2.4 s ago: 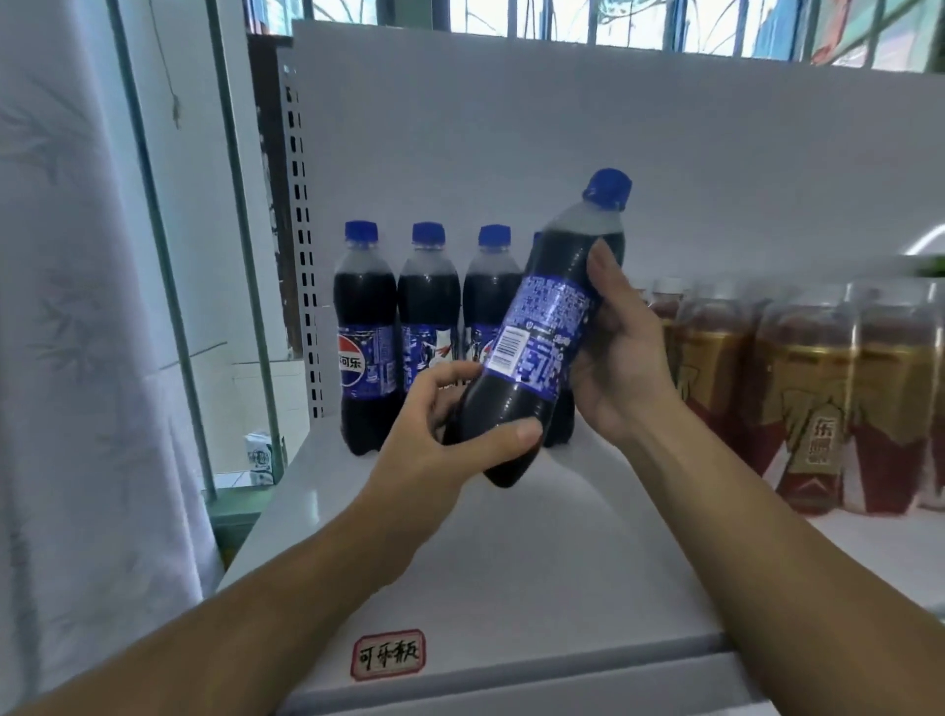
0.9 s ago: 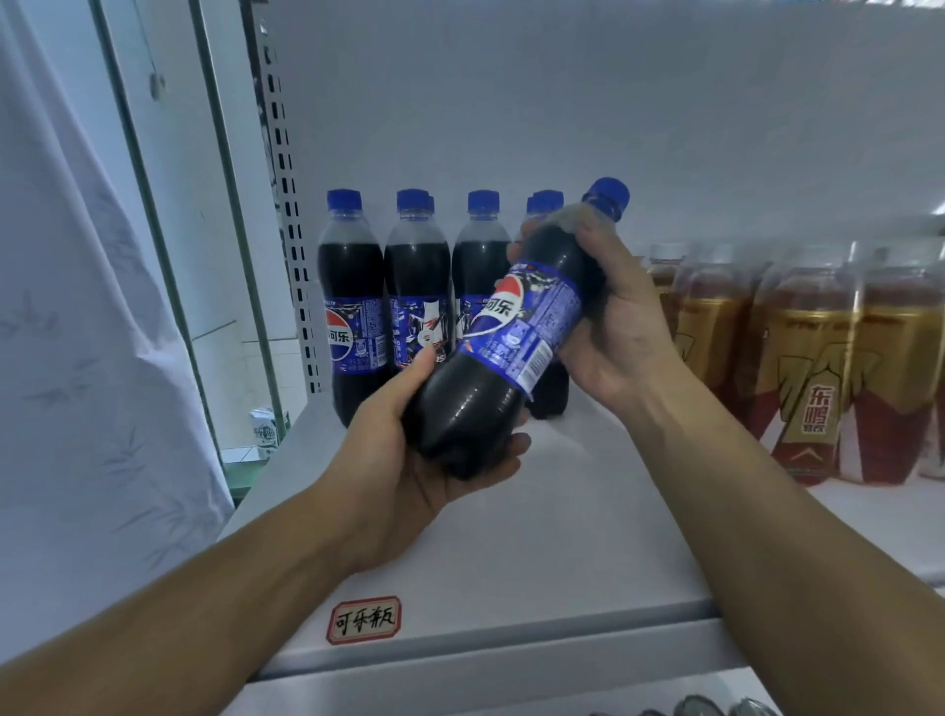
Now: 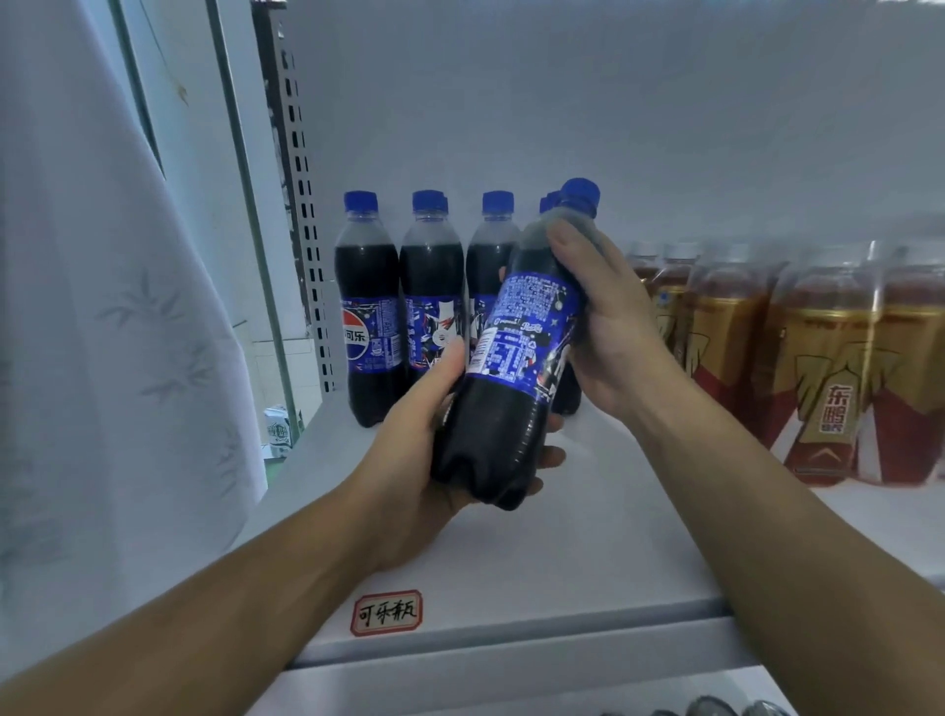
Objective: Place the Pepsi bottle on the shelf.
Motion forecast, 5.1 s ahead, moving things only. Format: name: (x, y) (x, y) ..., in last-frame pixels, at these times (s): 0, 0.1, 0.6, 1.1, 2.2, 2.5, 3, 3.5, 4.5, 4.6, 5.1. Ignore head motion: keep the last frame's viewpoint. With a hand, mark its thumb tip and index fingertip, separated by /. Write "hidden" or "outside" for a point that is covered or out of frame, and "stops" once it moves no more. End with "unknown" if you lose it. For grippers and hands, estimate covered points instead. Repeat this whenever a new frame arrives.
Pepsi bottle with blue cap: (524, 340) (530, 339) (543, 344) (580, 275) hidden hidden outside outside outside outside hidden
left hand: (470, 342)/(542, 380) (491, 351)/(553, 381) (505, 362)/(577, 379) (492, 211)/(630, 278) outside unknown
right hand: (544, 237)/(532, 233) (552, 237)/(536, 231) (571, 230)/(522, 234) (580, 148)/(533, 196) unknown

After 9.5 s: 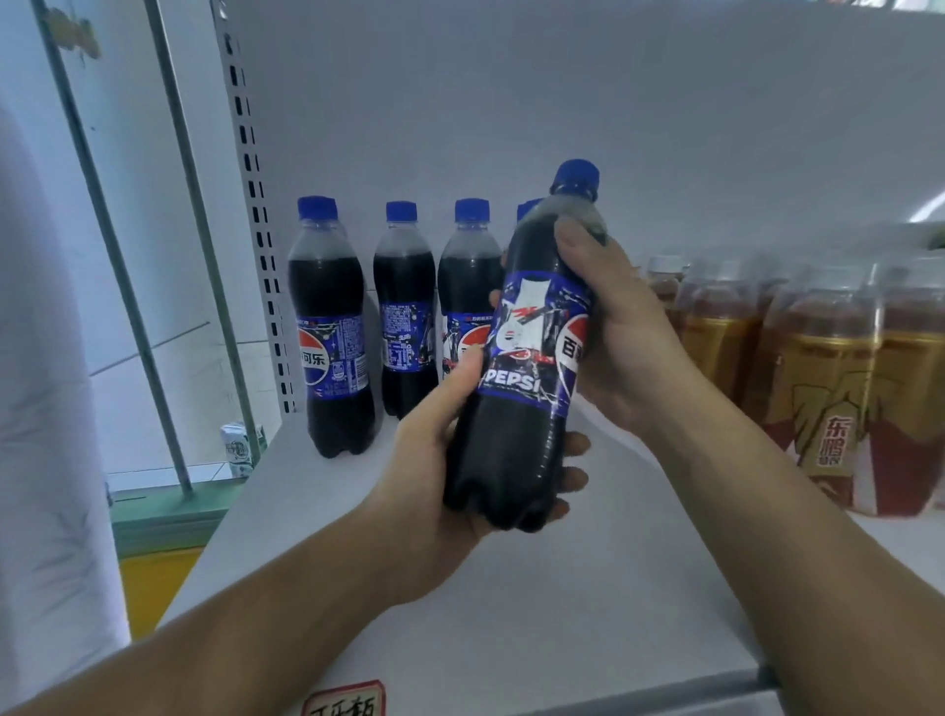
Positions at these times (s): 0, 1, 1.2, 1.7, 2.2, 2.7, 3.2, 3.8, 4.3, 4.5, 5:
Pepsi bottle with blue cap: (534, 347) (558, 358) (602, 284) (530, 334) (571, 343) (568, 346) (563, 329) stops
Pepsi bottle with blue cap: (406, 312) (406, 312) (406, 312) (406, 312) (406, 312) (406, 312) (406, 312) (398, 320) (390, 330) (382, 312) (368, 332)
left hand: (494, 350)/(573, 403) (519, 335)/(609, 393) (514, 273)/(638, 326) (545, 485)/(555, 390) (479, 355)/(441, 286) (475, 382)/(447, 324) (363, 352)/(337, 288) (344, 357)/(303, 305) (318, 336)/(288, 294) (394, 331)/(366, 266) (345, 354)/(401, 357)
right hand: (544, 232)/(536, 231) (578, 219)/(514, 252) (598, 203)/(568, 233) (559, 312)/(482, 220) (542, 299)/(585, 242) (535, 346)/(557, 295) (475, 225)/(489, 153) (376, 231)/(386, 216) (366, 202)/(381, 188) (321, 129)/(345, 117) (338, 180)/(322, 199)

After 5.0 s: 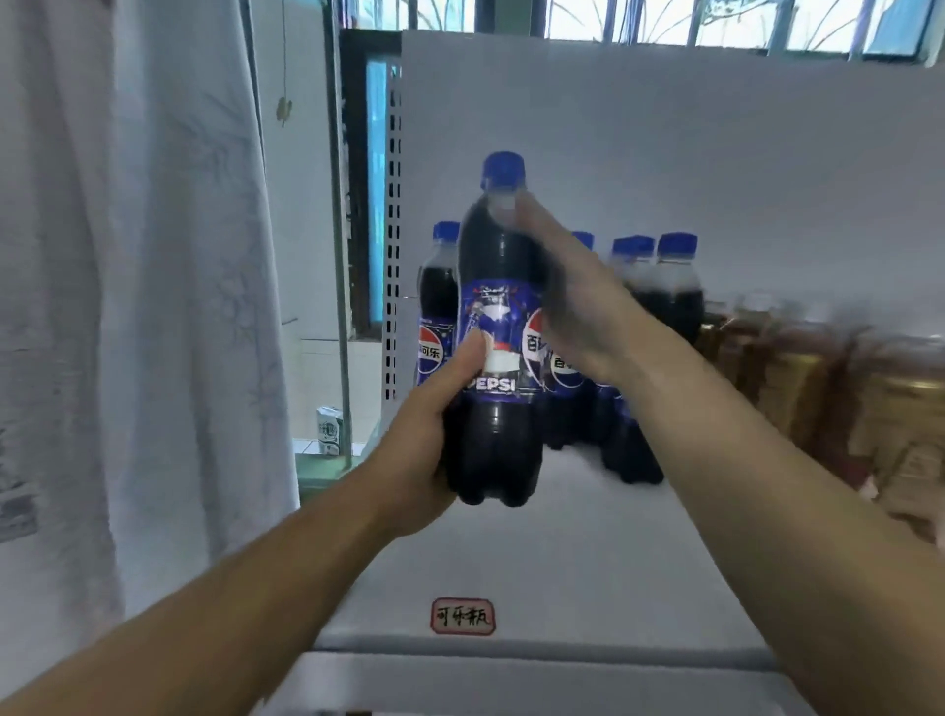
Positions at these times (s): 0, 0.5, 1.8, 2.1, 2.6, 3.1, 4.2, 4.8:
Pepsi bottle with blue cap: (499, 332) (518, 361) (519, 357) (517, 358) (513, 370) (500, 369) (510, 368) (541, 362)
left hand: (494, 345)/(518, 356) (482, 353)/(541, 396) (486, 351)/(524, 376) (474, 347)/(540, 390) (486, 355)/(526, 383) (465, 350)/(511, 395) (533, 452)/(520, 395) (558, 435)/(543, 401)
right hand: (499, 216)/(474, 228) (525, 256)/(511, 262) (506, 279)/(533, 250) (508, 279)/(526, 254) (490, 286)/(517, 253) (489, 287)/(502, 265) (512, 302)/(477, 277) (566, 255)/(585, 203)

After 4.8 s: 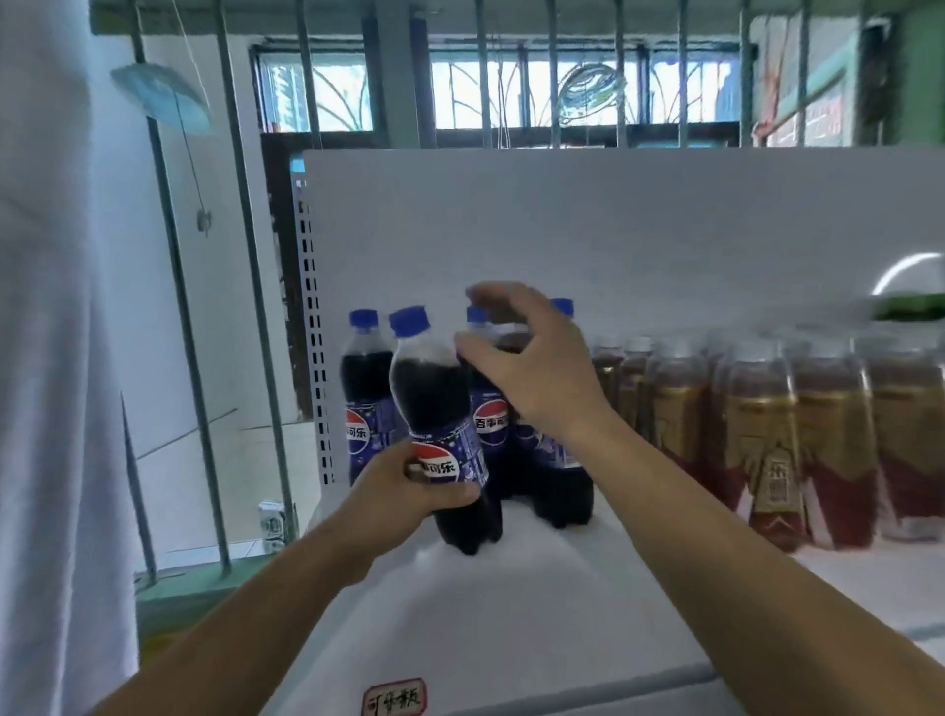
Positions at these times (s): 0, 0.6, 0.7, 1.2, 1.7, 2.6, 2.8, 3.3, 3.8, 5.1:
Pepsi bottle with blue cap: (442, 433) (500, 420) (499, 421) (485, 403) stops
Pepsi bottle with blue cap: (366, 406) (366, 406) (366, 406) (366, 406) (369, 412) (370, 414) (376, 405) (377, 426) (367, 431) (359, 448)
left hand: (478, 495)/(463, 464) (521, 468)/(488, 424) (520, 467)/(488, 423) (360, 460)/(353, 462) (332, 483)/(319, 460) (324, 450)/(391, 470) (332, 452)/(374, 449) (340, 462)/(382, 471) (327, 458)/(388, 472) (330, 460)/(375, 466)
right hand: (454, 334)/(465, 288) (540, 434)/(574, 382) (539, 434)/(572, 388) (388, 349)/(396, 306) (342, 413)/(374, 390) (363, 356)/(363, 344) (359, 353)/(378, 327) (371, 350)/(374, 341) (362, 366)/(372, 338) (338, 384)/(362, 348)

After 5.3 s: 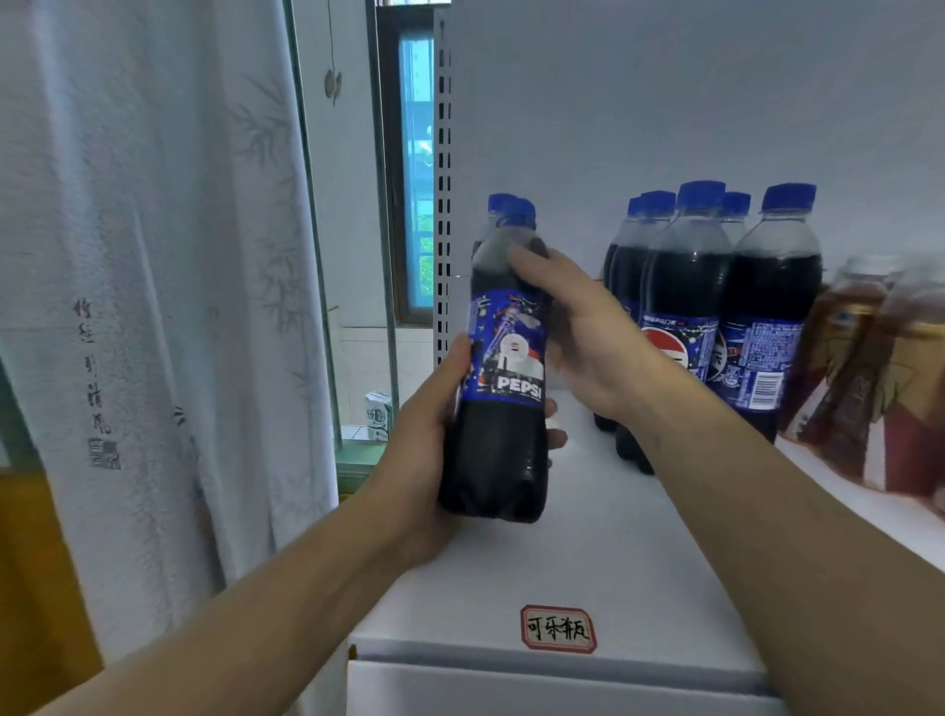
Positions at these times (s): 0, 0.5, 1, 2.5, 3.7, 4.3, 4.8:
Pepsi bottle with blue cap: (505, 357) (499, 374) (525, 305) (656, 288) (641, 258) stops
Pepsi bottle with blue cap: (492, 219) (492, 219) (492, 219) (492, 219) (515, 291) (520, 313) (550, 332)
left hand: (477, 340)/(536, 377) (469, 339)/(544, 389) (518, 317)/(548, 365) (596, 358)/(578, 330) (529, 354)/(488, 331) (525, 390)/(504, 359) (547, 425)/(530, 397)
right hand: (508, 261)/(494, 253) (496, 278)/(489, 289) (506, 250)/(484, 274) (751, 253)/(796, 211) (752, 256)/(804, 205) (748, 206)/(805, 126) (538, 266)/(508, 269)

